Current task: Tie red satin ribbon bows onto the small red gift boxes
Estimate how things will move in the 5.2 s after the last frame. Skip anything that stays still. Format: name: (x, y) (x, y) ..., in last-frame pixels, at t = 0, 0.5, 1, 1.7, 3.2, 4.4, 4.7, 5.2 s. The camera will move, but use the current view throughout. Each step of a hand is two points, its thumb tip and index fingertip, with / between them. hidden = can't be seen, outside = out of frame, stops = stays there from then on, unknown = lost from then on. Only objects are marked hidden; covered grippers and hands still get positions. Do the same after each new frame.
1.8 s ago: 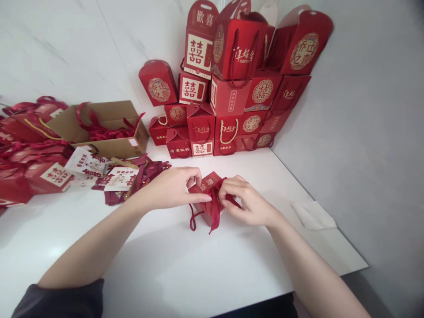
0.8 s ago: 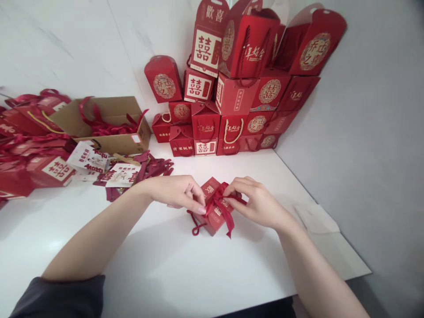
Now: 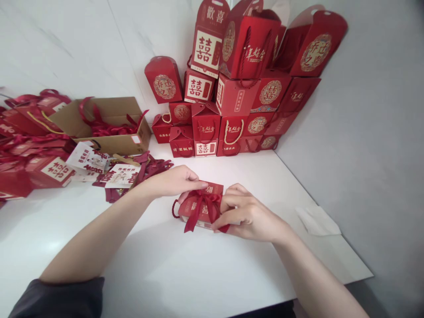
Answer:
small red gift box with ribbon bow: (202, 205) (202, 206) (205, 206) (206, 206) (210, 208) stops
left hand: (211, 189)/(191, 197) (208, 207)/(192, 192) (207, 208)/(191, 192) (204, 207)/(191, 195) (212, 205)/(199, 201) (207, 208)/(188, 193) (207, 205)/(189, 192) (209, 200)/(191, 195)
right hand: (218, 234)/(217, 233) (220, 198)/(222, 200) (222, 202)/(225, 210) (222, 198)/(227, 192) (230, 208)/(243, 217) (226, 202)/(230, 213) (226, 207)/(233, 213) (231, 217)/(232, 205)

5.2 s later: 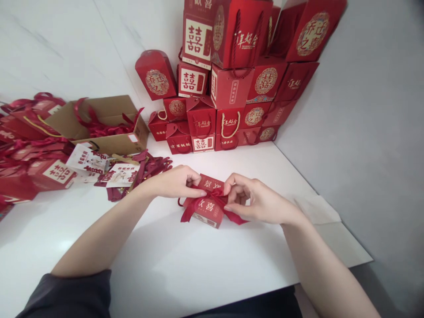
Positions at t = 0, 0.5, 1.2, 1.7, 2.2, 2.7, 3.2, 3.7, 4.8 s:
small red gift box with ribbon bow: (208, 201) (209, 200) (208, 201) (210, 200) (209, 200) (210, 198) (205, 196) stops
left hand: (207, 194)/(189, 191) (212, 195)/(191, 194) (207, 204)/(192, 195) (202, 193)/(193, 195) (197, 198)/(188, 195) (198, 193)/(187, 193) (208, 183)/(189, 192) (207, 177)/(188, 188) (210, 189)/(195, 190)
right hand: (228, 209)/(229, 198) (234, 227)/(238, 226) (221, 198)/(226, 203) (223, 189)/(231, 198) (224, 192)/(231, 198) (227, 184)/(229, 190) (199, 212)/(197, 198) (204, 222)/(196, 226) (223, 223)/(227, 221)

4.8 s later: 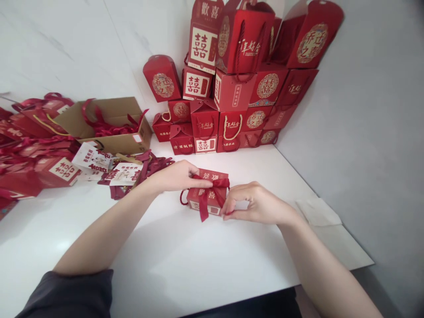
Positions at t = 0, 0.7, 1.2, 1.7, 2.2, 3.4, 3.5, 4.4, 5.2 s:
small red gift box with ribbon bow: (207, 192) (209, 193) (209, 193) (208, 193) (208, 192) (210, 191) (209, 192) (209, 193) (193, 223)
left hand: (213, 187)/(198, 189) (218, 191)/(210, 185) (219, 192)/(213, 180) (217, 195)/(207, 186) (213, 193)/(206, 188) (212, 180)/(191, 182) (212, 181)/(190, 182) (216, 191)/(203, 186) (187, 162)/(189, 153)
right hand: (225, 221)/(229, 219) (235, 178)/(235, 185) (224, 183)/(230, 189) (223, 185)/(231, 190) (223, 184)/(231, 189) (227, 207)/(241, 217) (234, 211)/(243, 218) (227, 182)/(231, 191) (237, 170)/(232, 195)

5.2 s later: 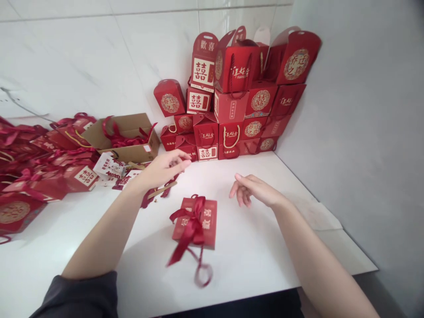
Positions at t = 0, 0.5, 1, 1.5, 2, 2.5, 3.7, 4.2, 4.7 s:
small red gift box with ribbon bow: (195, 223) (184, 233) (112, 217) (51, 203) (62, 195) stops
small red gift box with rounded flaps and cord handle: (186, 148) (186, 148) (186, 148) (186, 148) (186, 148) (185, 148) (214, 193) stops
left hand: (190, 168)/(192, 160) (177, 255)/(193, 207) unknown
right hand: (234, 175)/(231, 198) (225, 185)/(227, 196) (222, 192)/(225, 202) (222, 195)/(225, 203) (224, 193)/(227, 203) (226, 191)/(229, 198) (223, 200)/(222, 191) (225, 185)/(220, 172) (227, 181)/(223, 172)

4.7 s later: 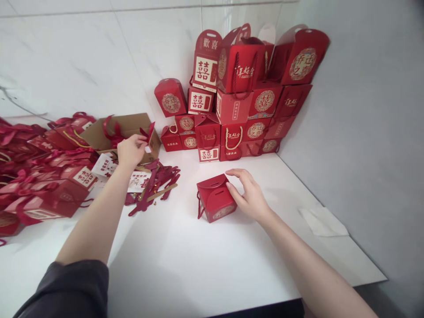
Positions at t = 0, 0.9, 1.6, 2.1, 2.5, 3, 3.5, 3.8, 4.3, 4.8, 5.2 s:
red satin ribbon: hidden (144, 136) (170, 148) (220, 190) (231, 196) (265, 229) (258, 237) stops
left hand: (148, 145)/(148, 141) (144, 140)/(140, 132) (167, 142)/(170, 140) (230, 200)/(231, 182) (231, 200)/(231, 203) (220, 267)/(222, 272) (208, 192)/(210, 198) (215, 192)/(221, 191) (220, 187)/(220, 193) (217, 187)/(220, 179) (208, 182)/(213, 180)
right hand: (231, 185)/(227, 175) (233, 182)/(229, 175) (233, 185)/(226, 179) (228, 195)/(227, 196) (254, 170)/(252, 175) (293, 155)/(293, 154) (231, 198)/(241, 212) (232, 195)/(241, 213) (232, 189)/(235, 203) (233, 186)/(222, 186) (227, 181)/(220, 189)

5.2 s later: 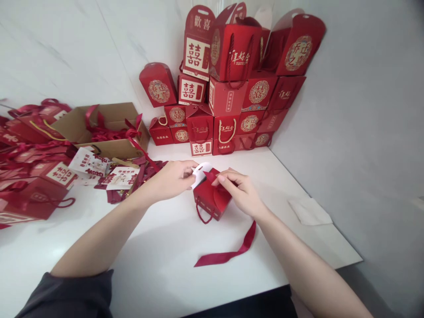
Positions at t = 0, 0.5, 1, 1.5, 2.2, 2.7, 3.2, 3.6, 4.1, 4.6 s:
small red gift box with rounded flaps and cord handle: (212, 194) (213, 197) (213, 196) (213, 197) (213, 198) (214, 196) (212, 205) (212, 201) stops
red satin ribbon: (251, 232) (251, 233) (250, 233) (250, 233) (251, 234) (248, 230) (246, 229) (233, 198) (224, 192) (197, 192)
left hand: (200, 178)/(205, 176) (205, 173)/(207, 176) (204, 180)/(208, 174) (206, 179)/(207, 176) (210, 174)/(204, 183) (194, 174)/(192, 177) (202, 194)/(191, 196) (186, 196)/(181, 197) unknown
right hand: (220, 176)/(213, 185) (213, 177)/(209, 187) (213, 178)/(211, 186) (213, 177)/(212, 186) (212, 181)/(211, 189) (241, 172)/(239, 188) (233, 202)/(236, 210) (237, 196)/(240, 195) (278, 190)/(272, 193) (234, 190)/(233, 191)

